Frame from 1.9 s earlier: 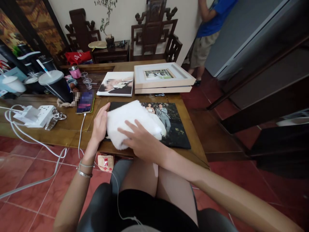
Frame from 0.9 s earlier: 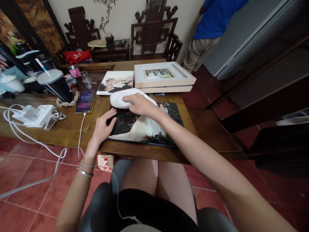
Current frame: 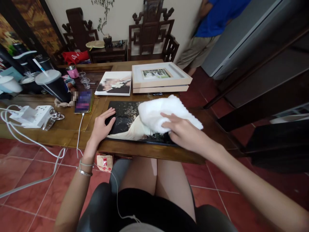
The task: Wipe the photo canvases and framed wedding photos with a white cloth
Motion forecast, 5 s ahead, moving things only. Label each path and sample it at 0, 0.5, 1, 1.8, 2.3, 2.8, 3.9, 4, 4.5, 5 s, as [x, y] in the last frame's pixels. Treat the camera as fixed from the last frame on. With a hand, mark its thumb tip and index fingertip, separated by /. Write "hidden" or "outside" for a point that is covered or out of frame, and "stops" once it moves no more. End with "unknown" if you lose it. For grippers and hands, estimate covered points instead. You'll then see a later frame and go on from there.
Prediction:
white cloth: [167, 113] [170, 109] [170, 109] [172, 118] [172, 120] [165, 104] [167, 100] [170, 110] [162, 107] [162, 128]
right hand: [176, 129]/[164, 132] [175, 131]/[162, 130] [178, 128]/[163, 130] [177, 135]/[162, 138] [170, 144]/[156, 140] [165, 120]/[152, 118] [165, 118]/[154, 116] [168, 132]/[155, 129] [163, 127]/[147, 124] [157, 151]/[143, 146]

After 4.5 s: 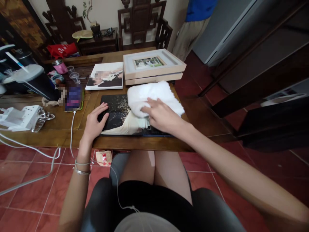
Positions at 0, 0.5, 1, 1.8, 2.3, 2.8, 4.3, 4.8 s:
white cloth: [154, 99] [155, 120] [145, 92] [137, 105] [139, 121] [147, 98] hidden [160, 117]
right hand: [156, 119]/[141, 117] [151, 144]/[137, 141] [143, 106]/[133, 106] [136, 121]/[124, 120] [133, 145]/[125, 144] [142, 114]/[130, 112] unknown

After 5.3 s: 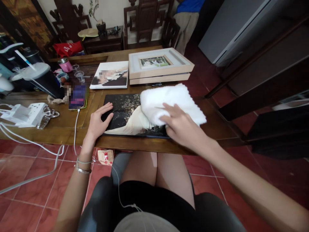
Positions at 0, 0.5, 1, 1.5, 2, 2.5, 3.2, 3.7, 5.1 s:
white cloth: [170, 104] [170, 101] [182, 120] [162, 101] [165, 127] [158, 96] [165, 112] [132, 114] [177, 103]
left hand: [113, 113]/[115, 107] [114, 113]/[115, 107] [114, 113]/[116, 107] [114, 114]/[116, 107] [113, 113]/[116, 107] [113, 113]/[116, 107] [113, 113]/[116, 107] [106, 110]/[109, 99] [113, 113]/[114, 106]
right hand: [171, 128]/[159, 128] [173, 118]/[161, 119] [180, 146]/[171, 150] [164, 119]/[151, 119] [163, 152]/[150, 152] [153, 112]/[141, 110] [174, 130]/[160, 134] [133, 137]/[123, 139] [175, 128]/[163, 125]

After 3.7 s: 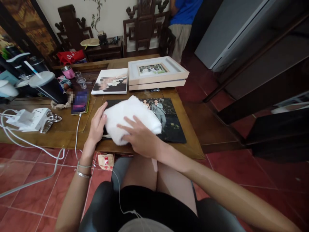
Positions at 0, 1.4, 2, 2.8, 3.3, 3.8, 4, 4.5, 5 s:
white cloth: [131, 119] [174, 108] [167, 94] [170, 105] [174, 124] [167, 95] [167, 95] [172, 125] [168, 104]
left hand: [107, 114]/[110, 104] [113, 117]/[115, 111] stops
right hand: [133, 141]/[123, 142] [173, 131]/[161, 129] [168, 107]/[158, 109] [171, 122]/[156, 121] [173, 148]/[160, 148] [166, 112]/[154, 111] [165, 114]/[154, 112] [175, 147]/[163, 151] [164, 124]/[153, 121]

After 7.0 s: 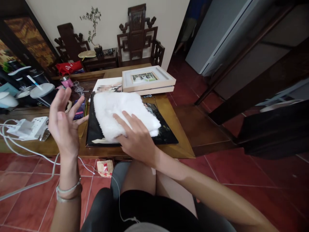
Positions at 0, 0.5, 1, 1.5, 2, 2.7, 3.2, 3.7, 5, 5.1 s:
white cloth: [124, 115] [162, 105] [218, 91] [167, 121] [167, 122] [165, 118] [159, 111] [162, 117] [163, 116] [169, 130]
large dark wedding photo canvas with white back: [133, 126] [186, 73] [140, 124] [134, 123] stops
left hand: [58, 108]/[62, 86] [121, 124]/[123, 120] [105, 119]/[107, 122] [115, 124]/[108, 120] [113, 126]/[112, 117] [115, 125]/[112, 117] [111, 124]/[110, 115] stops
right hand: [118, 137]/[115, 137] [193, 93]/[213, 67] [197, 121]/[194, 131] [165, 137]/[157, 140] [162, 137]/[154, 140] [162, 133]/[153, 135] [156, 129]/[147, 129] [158, 130]/[149, 132] [162, 135]/[151, 136] [173, 153]/[157, 154]

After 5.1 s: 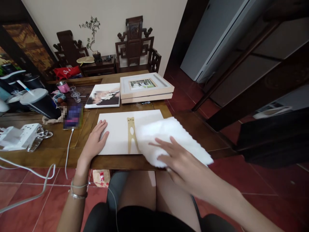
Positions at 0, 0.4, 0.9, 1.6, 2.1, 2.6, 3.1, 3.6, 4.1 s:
white cloth: [170, 140] [160, 120] [171, 140] [157, 113] [169, 136] [161, 120] [162, 127] [164, 123] [163, 123]
right hand: [176, 167]/[159, 168] [157, 133]/[149, 136] [173, 168]/[158, 168] [155, 128]/[147, 127] [172, 154]/[161, 159] [156, 142]/[147, 141] [160, 143]/[151, 144] [158, 145]/[149, 143] [157, 138]/[150, 140]

